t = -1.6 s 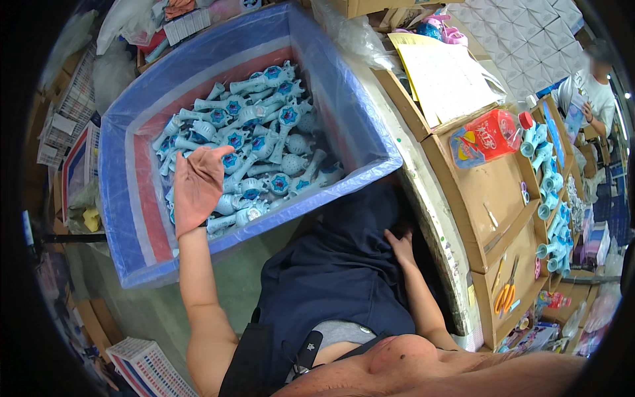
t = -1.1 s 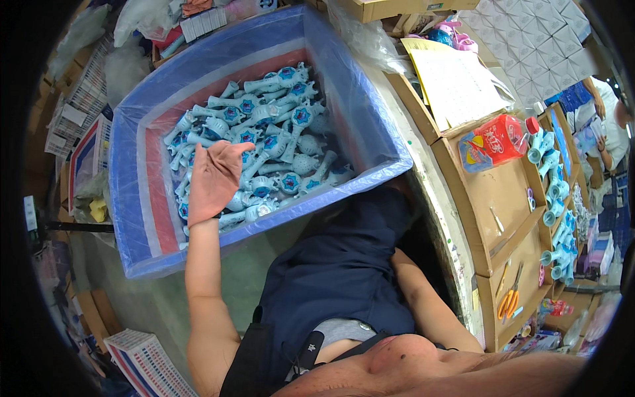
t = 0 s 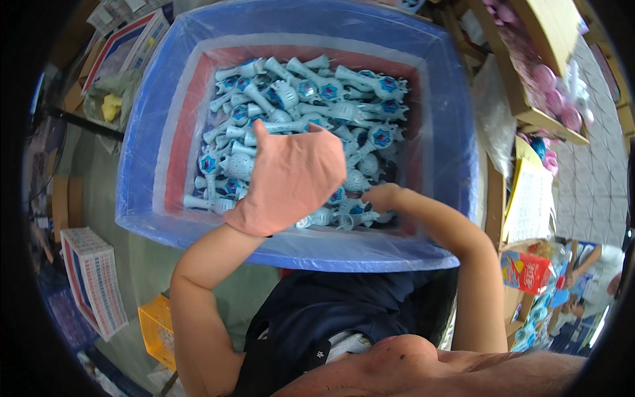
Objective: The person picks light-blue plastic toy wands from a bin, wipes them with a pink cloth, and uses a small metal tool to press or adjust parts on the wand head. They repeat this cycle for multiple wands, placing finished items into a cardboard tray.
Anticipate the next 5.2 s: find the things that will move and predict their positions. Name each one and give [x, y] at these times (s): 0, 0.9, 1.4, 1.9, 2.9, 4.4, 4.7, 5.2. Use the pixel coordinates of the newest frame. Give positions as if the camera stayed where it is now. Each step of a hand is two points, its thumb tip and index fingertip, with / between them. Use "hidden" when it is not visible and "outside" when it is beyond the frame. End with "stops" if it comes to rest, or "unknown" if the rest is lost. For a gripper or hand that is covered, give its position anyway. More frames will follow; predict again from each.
light-blue toy wand: [359, 209] [439, 232] [463, 300] [412, 315] [434, 275] [401, 319] [408, 318] [418, 313]
pink cloth: [293, 179] [347, 222] [449, 309] [408, 290] [406, 300] [404, 291] [420, 293] [414, 315]
left hand: [317, 156]/[315, 147] [398, 234]/[390, 222] [457, 291]/[477, 295] [444, 269]/[462, 278] [457, 268]/[457, 261] [421, 299]/[432, 289] [448, 277]/[444, 288] [453, 320]/[452, 297]
right hand: [373, 212]/[362, 206] [422, 308]/[451, 278] [410, 338]/[418, 320] [374, 351]/[373, 338] [393, 297]/[406, 291] [383, 343]/[392, 336] [382, 340]/[392, 334] [398, 320]/[410, 317]

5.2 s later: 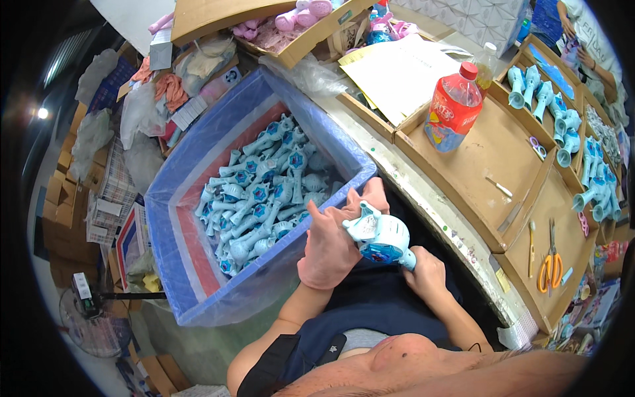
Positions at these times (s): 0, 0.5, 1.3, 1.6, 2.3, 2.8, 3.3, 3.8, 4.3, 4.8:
light-blue toy wand: [385, 243] [369, 240] [370, 216] [410, 222] [422, 228] [426, 218] [427, 222] [448, 234] [457, 234] [457, 236]
pink cloth: [331, 243] [323, 233] [351, 249] [379, 251] [381, 273] [380, 260] [386, 261] [407, 259] [411, 263] [411, 264]
yellow toothbrush: [531, 249] [531, 249] [531, 249] [531, 249] [531, 249] [531, 249] [531, 249] [531, 249] [544, 235] [470, 253]
left hand: [382, 222]/[376, 205] [315, 183]/[361, 189] [383, 230]/[388, 225] [415, 251]/[419, 235] [417, 278]/[420, 270] [419, 262]/[417, 259] [428, 246]/[427, 256] [452, 244]/[452, 241] [462, 247]/[459, 248] [462, 242]/[460, 248]
right hand: [404, 265]/[409, 254] [403, 271]/[408, 256] [372, 278]/[373, 265] [424, 212]/[422, 188] [449, 201]/[441, 187] [465, 203]/[446, 184] [451, 201]/[446, 186] [495, 269]/[496, 269] [538, 247]/[543, 242] [478, 261]/[476, 248]

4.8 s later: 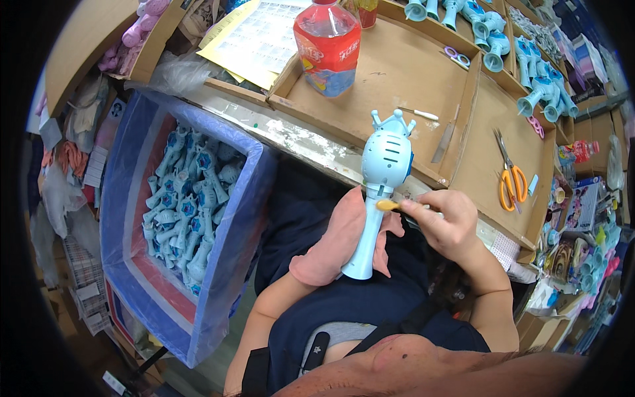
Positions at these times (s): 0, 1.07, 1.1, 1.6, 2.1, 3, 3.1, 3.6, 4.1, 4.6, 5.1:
yellow toothbrush: [402, 206] [384, 221] [388, 207] [381, 223] [376, 239] [380, 222] [377, 224] [431, 203] [479, 182] stops
small metal blade: [440, 200] [440, 200] [440, 200] [440, 200] [440, 200] [440, 200] [440, 200] [440, 200] [440, 200] [450, 219] [385, 226]
left hand: [385, 201]/[389, 203] [379, 202]/[389, 213] [378, 201]/[390, 213] [382, 203]/[392, 210] [390, 215]/[393, 215] [383, 201]/[385, 204] [389, 217]/[386, 209] [387, 231]/[381, 225] [391, 217]/[384, 197] [392, 213]/[390, 216] [391, 203]/[392, 205]
right hand: [416, 210]/[407, 200] [408, 219]/[395, 211] [410, 212]/[397, 203] [406, 225]/[389, 220] [403, 237]/[383, 237] [402, 226]/[386, 216] [402, 229]/[385, 220] [482, 181]/[480, 168] [454, 219]/[456, 207] [449, 228]/[455, 223] [400, 223]/[409, 220]

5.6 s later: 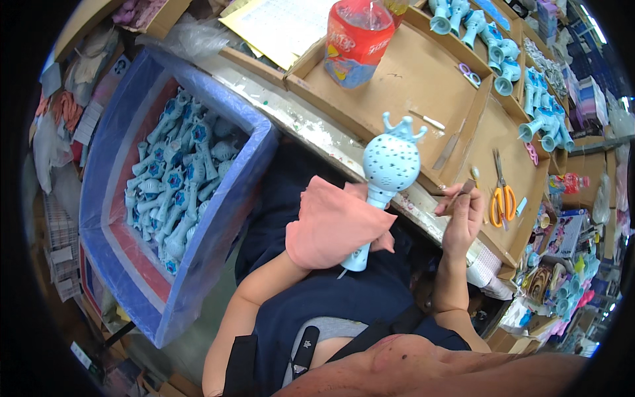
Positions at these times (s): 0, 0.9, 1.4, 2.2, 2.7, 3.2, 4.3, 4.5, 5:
light-blue toy wand: [381, 192] [376, 213] [377, 212] [375, 208] [377, 211] [382, 212] [340, 224] stops
pink cloth: [332, 224] [333, 229] [333, 228] [328, 237] [315, 221] [302, 201] [281, 199] [287, 205] [291, 196]
small metal blade: [464, 190] [451, 168] [431, 188] [424, 202] stops
left hand: [382, 216]/[380, 213] [380, 186]/[393, 205] [379, 202]/[384, 208] [376, 207]/[388, 196] [310, 165]/[372, 190] [284, 166]/[312, 151] [326, 179]/[340, 183] [327, 185]/[338, 182] [312, 165]/[338, 184]
right hand: [461, 197]/[456, 192] [450, 179]/[442, 174] [432, 197]/[441, 198] [366, 223]/[379, 198] [364, 225]/[372, 207] [365, 227]/[376, 204] [352, 247]/[360, 216] [354, 249]/[362, 219] [355, 249]/[363, 224]

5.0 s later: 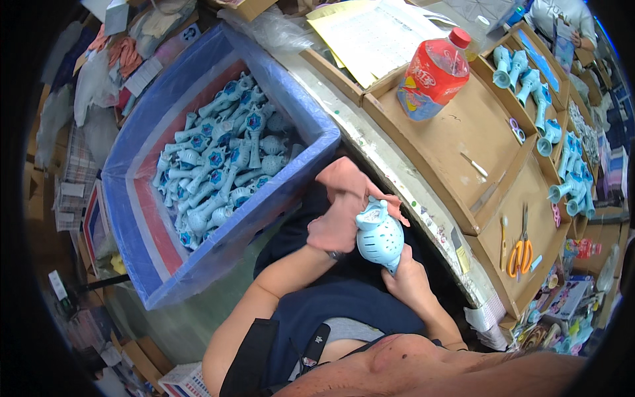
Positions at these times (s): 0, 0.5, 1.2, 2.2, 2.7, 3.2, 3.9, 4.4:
light-blue toy wand: [381, 239] [401, 247] [391, 242] [417, 218] [421, 217] stops
pink cloth: [344, 203] [344, 210] [343, 199] [376, 234] [382, 232] stops
small metal blade: [455, 238] [455, 238] [455, 238] [463, 233] [462, 211] [456, 211] [460, 205] [456, 210]
left hand: [372, 180]/[388, 204] [372, 185]/[398, 182] [383, 184]/[376, 187] [401, 237]/[408, 231] [407, 235]/[418, 234] [412, 234]/[422, 216] [410, 233]/[415, 231] [414, 231]/[417, 231]
right hand: [382, 269]/[395, 246] [389, 285]/[388, 267] [388, 252]/[398, 233] [466, 244]/[469, 243] [464, 217]/[470, 223] stops

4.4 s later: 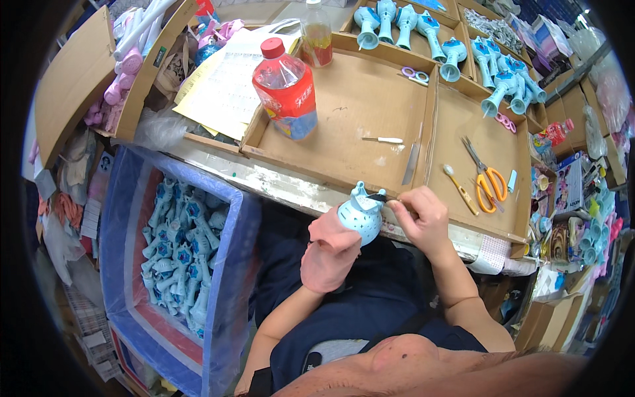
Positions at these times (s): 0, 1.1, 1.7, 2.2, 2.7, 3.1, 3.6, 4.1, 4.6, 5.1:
light-blue toy wand: [359, 218] [322, 246] [277, 225] [266, 230] [262, 236] [354, 163] [465, 39] hidden hidden hidden
pink cloth: [330, 253] [289, 255] [271, 261] [255, 265] [250, 268] [266, 257] [282, 278] [171, 205] [198, 198] [192, 204]
small metal blade: [380, 198] [410, 224] [410, 224] [410, 224] [410, 224] [410, 224] [410, 224] [410, 224] hidden hidden
red-labelled plastic bottle: [286, 92] [286, 92] [286, 92] [286, 92] [286, 92] [286, 92] [286, 92] [285, 94] [203, 137] [172, 145]
left hand: [357, 237]/[357, 237] [324, 255]/[318, 218] [280, 240]/[281, 207] [208, 242]/[254, 201] [205, 249]/[243, 208] [278, 233]/[279, 226] [316, 263]/[282, 254] [184, 200]/[181, 194] [198, 187]/[198, 193] [202, 187]/[201, 195]
right hand: [394, 200]/[401, 200] [419, 226]/[423, 222] [308, 300]/[294, 283] [326, 270]/[324, 244] [332, 243]/[307, 261] [408, 234]/[372, 224] [465, 37]/[466, 45] [293, 94]/[326, 49] [244, 130]/[205, 112] [207, 135]/[176, 137]

